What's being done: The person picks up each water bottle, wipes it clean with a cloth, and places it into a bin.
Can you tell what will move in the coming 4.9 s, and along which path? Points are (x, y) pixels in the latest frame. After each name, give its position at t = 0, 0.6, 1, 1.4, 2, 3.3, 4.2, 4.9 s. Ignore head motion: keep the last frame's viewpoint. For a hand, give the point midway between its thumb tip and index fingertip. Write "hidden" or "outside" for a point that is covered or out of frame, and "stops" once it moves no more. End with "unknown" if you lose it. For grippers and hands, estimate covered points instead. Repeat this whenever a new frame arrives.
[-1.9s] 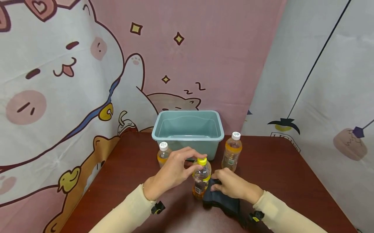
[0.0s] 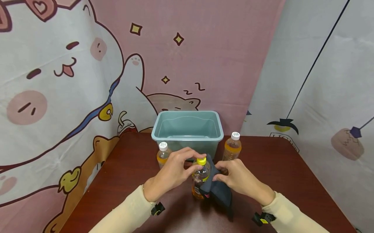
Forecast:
dark gray and pink cloth: (217, 188) (217, 196) (215, 193) (216, 185) (217, 182) (218, 197) (216, 193) (218, 184)
right hand: (216, 177) (214, 185) (213, 180) (214, 173) (213, 165) (214, 183) (215, 180) (217, 173)

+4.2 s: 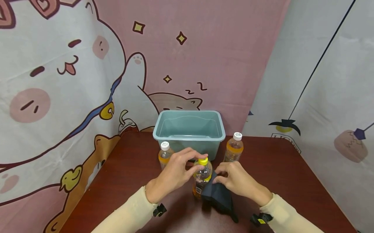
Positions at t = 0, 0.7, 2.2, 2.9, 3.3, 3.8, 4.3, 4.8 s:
yellow-capped bottle: (201, 179) (201, 179) (205, 166) (209, 158) (210, 158) (209, 154) stops
white-capped bottle with orange label: (165, 159) (165, 159) (165, 159) (165, 159) (165, 159) (165, 159) (170, 164) (173, 166)
dark gray and pink cloth: (218, 194) (220, 185) (232, 177) (235, 178) (233, 182) (231, 184) (230, 185) (229, 186)
left hand: (210, 164) (209, 163) (213, 149) (217, 141) (216, 142) (195, 141) (175, 144) (177, 150)
right hand: (216, 181) (219, 173) (238, 168) (242, 170) (239, 174) (237, 175) (236, 176) (235, 178)

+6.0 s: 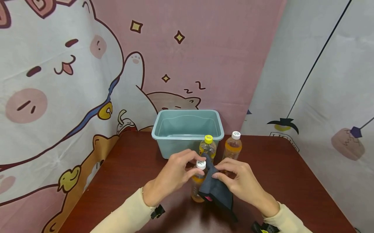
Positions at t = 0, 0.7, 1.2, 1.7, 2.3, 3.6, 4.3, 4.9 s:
dark gray and pink cloth: (216, 187) (214, 187) (214, 187) (215, 188) (220, 200) (223, 188) (223, 186) (223, 195)
right hand: (216, 175) (214, 170) (212, 172) (211, 175) (214, 191) (214, 173) (215, 172) (215, 186)

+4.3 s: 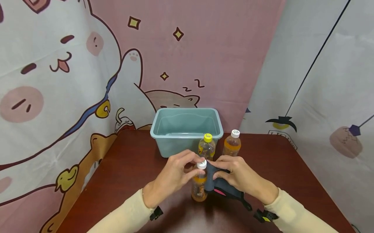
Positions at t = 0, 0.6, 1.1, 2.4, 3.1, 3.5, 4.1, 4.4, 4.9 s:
dark gray and pink cloth: (223, 184) (222, 194) (223, 197) (223, 183) (223, 182) (222, 189) (222, 196) (223, 197) (222, 191)
right hand: (214, 171) (215, 185) (215, 190) (213, 168) (214, 169) (215, 178) (214, 188) (214, 189) (214, 179)

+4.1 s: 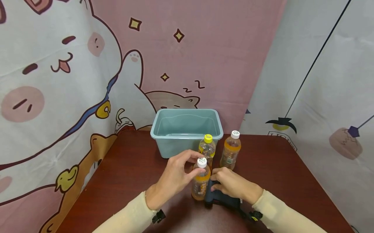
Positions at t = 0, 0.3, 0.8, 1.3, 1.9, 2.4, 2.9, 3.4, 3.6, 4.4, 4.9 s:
dark gray and pink cloth: (222, 197) (222, 198) (222, 192) (223, 181) (225, 178) (224, 180) (224, 185) (222, 193) (223, 196) (223, 198) (223, 188)
right hand: (214, 189) (214, 190) (214, 180) (214, 169) (220, 166) (216, 167) (216, 173) (215, 183) (215, 186) (214, 186) (215, 174)

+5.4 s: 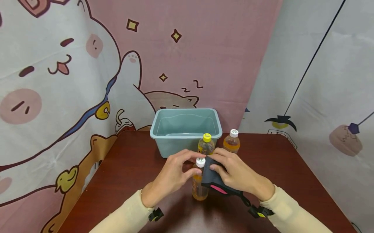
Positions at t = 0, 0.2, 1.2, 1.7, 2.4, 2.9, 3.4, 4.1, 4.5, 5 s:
dark gray and pink cloth: (220, 180) (221, 180) (221, 189) (221, 196) (221, 191) (222, 181) (221, 183) (222, 197) (222, 199) (220, 186)
right hand: (212, 165) (212, 166) (216, 178) (214, 184) (215, 179) (213, 167) (214, 171) (214, 185) (213, 186) (214, 172)

